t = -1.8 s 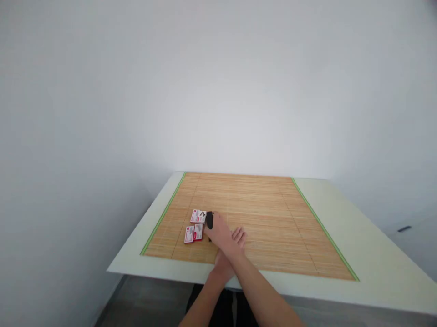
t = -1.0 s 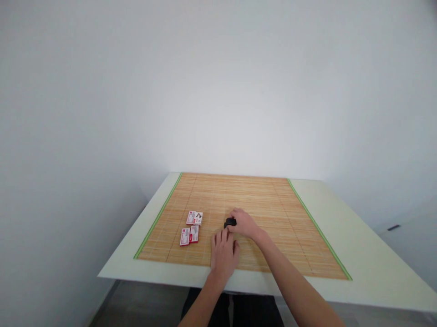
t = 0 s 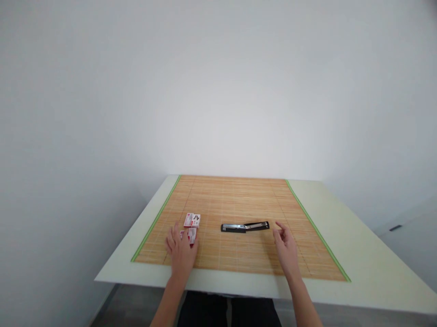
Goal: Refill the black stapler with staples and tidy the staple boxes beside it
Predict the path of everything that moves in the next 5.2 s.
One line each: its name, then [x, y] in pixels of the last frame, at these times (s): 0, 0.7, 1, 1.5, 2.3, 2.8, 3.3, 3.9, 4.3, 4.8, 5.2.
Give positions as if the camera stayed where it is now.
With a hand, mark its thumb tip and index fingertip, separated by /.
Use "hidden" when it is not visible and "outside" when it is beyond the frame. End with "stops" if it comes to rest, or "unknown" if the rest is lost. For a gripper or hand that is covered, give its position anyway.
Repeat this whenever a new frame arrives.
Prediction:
black stapler: [244, 227] [244, 227] [244, 227] [244, 227] [244, 227] [244, 227] [244, 227] [244, 227] [244, 227] [244, 228] [242, 237]
red and white staple box: [192, 235] [239, 248] [238, 249] [240, 247] [236, 247] [236, 247] [238, 247] [239, 249] [244, 251] [239, 251] [239, 251]
silver strip of staples: hidden hidden hidden hidden [239, 244] [241, 244] [243, 248] [244, 250] [244, 253] [241, 242] [232, 236]
left hand: [193, 238]/[190, 230] [239, 254]/[241, 233] [231, 255]/[230, 241] [229, 254]/[228, 243] [228, 254]/[228, 244] [228, 254]/[228, 242] [232, 254]/[232, 244] [235, 254]/[234, 248] [235, 256]/[237, 254] [229, 235]/[226, 227] [232, 244]/[230, 236]
right hand: [277, 231]/[278, 224] [252, 249]/[245, 255] [253, 249]/[253, 240] [246, 251]/[244, 241] [243, 242]/[243, 244] [243, 248]/[241, 245] [246, 250]/[247, 252] [246, 251]/[247, 253] [246, 253]/[247, 255] [242, 242]/[243, 242] [234, 237]/[233, 236]

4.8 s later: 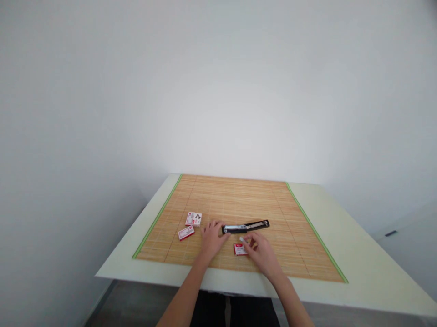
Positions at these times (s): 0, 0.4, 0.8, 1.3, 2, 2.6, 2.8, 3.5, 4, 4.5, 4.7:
black stapler: [245, 227] [244, 236] [244, 237] [244, 236] [247, 236] stops
silver strip of staples: [243, 241] [234, 235] stops
left hand: [230, 234]/[227, 226] [234, 243]/[231, 234] [233, 243]/[231, 234] [231, 240]/[230, 231] [230, 238]/[231, 238] stops
right hand: [244, 240]/[244, 241] [236, 236]/[235, 235] [238, 236]/[234, 235] [239, 236]/[236, 236] [241, 235]/[241, 240] [239, 232]/[239, 240] stops

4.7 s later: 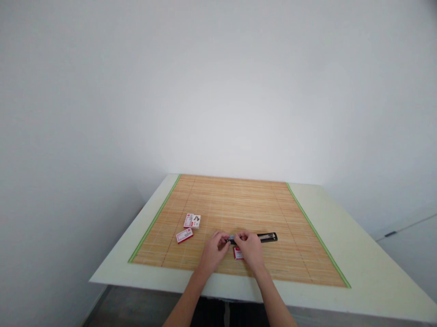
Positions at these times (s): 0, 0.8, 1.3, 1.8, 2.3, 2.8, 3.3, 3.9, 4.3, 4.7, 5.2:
black stapler: [249, 239] [248, 239] [247, 239] [245, 239] [244, 239] [247, 240] [250, 239] [239, 237] [237, 238] [250, 235] [255, 239]
red and white staple box: [239, 253] [239, 253] [239, 253] [239, 253] [239, 253] [239, 253] [239, 253] [239, 253] [239, 253] [239, 253] [231, 250]
left hand: [228, 243]/[231, 239] [231, 241]/[231, 231] [232, 240]/[232, 237] [232, 241]/[231, 234] [233, 241]/[232, 237] [232, 242]/[232, 238] [231, 242]/[232, 238] [232, 241]/[232, 239] [232, 243]/[231, 238] [233, 247]/[233, 237] [233, 254]/[234, 239]
right hand: [237, 236]/[237, 242] [240, 232]/[241, 239] [237, 238]/[236, 229] [237, 237]/[235, 236] [235, 239]/[233, 238] [240, 241]/[240, 241] [265, 236]/[266, 225] [241, 236]/[242, 235] [240, 241]/[236, 236] [261, 246]/[262, 244] [258, 245]/[256, 235]

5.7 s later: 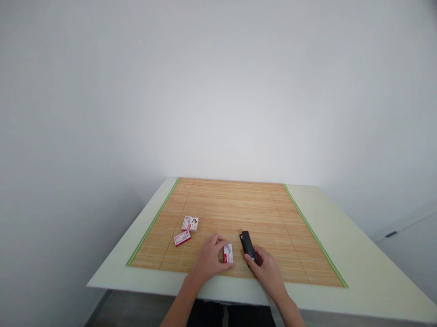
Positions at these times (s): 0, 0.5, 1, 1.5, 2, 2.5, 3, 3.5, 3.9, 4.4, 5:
red and white staple box: [186, 223] [186, 223] [186, 223] [187, 223] [225, 248] [233, 258] [233, 257] [233, 256] [233, 256] hidden hidden
red and white staple box: [182, 238] [182, 238] [182, 238] [184, 239] [184, 239] [184, 239] [184, 239] [183, 238] [193, 246] [233, 257] [233, 255]
left hand: [233, 267]/[232, 245] [243, 274]/[240, 247] [182, 241]/[179, 230] [187, 228]/[188, 215] [220, 260]/[225, 239] [232, 271]/[235, 251] [234, 272]/[238, 252] [184, 244]/[185, 229] [195, 256]/[196, 237] [236, 272]/[239, 252] [231, 259]/[227, 230]

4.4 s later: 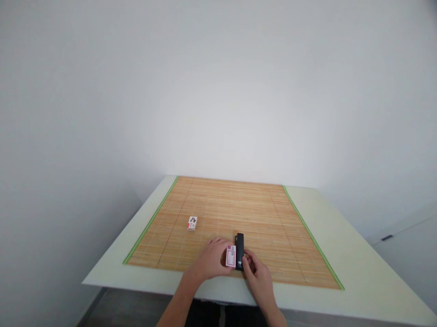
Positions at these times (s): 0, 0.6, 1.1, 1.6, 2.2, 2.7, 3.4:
black stapler: [240, 252] [240, 252] [240, 252] [240, 252] [240, 248] [241, 249] [278, 242]
red and white staple box: [231, 256] [230, 254] [230, 254] [230, 254] [234, 254] [233, 255] [273, 247]
small white box with a picture: [193, 223] [193, 223] [210, 227] [231, 235] [231, 235] [231, 237] [267, 231]
left hand: [233, 271]/[236, 251] [228, 259]/[225, 229] [210, 223]/[209, 223] [231, 232]/[229, 230] [232, 241]/[230, 233] [230, 246]/[231, 238] [269, 249]/[270, 234]
right hand: [245, 258]/[243, 252] [248, 254]/[244, 247] [240, 259]/[241, 249] [238, 269]/[242, 249] [238, 268]/[242, 243] [238, 268]/[243, 246] [278, 260]/[278, 241]

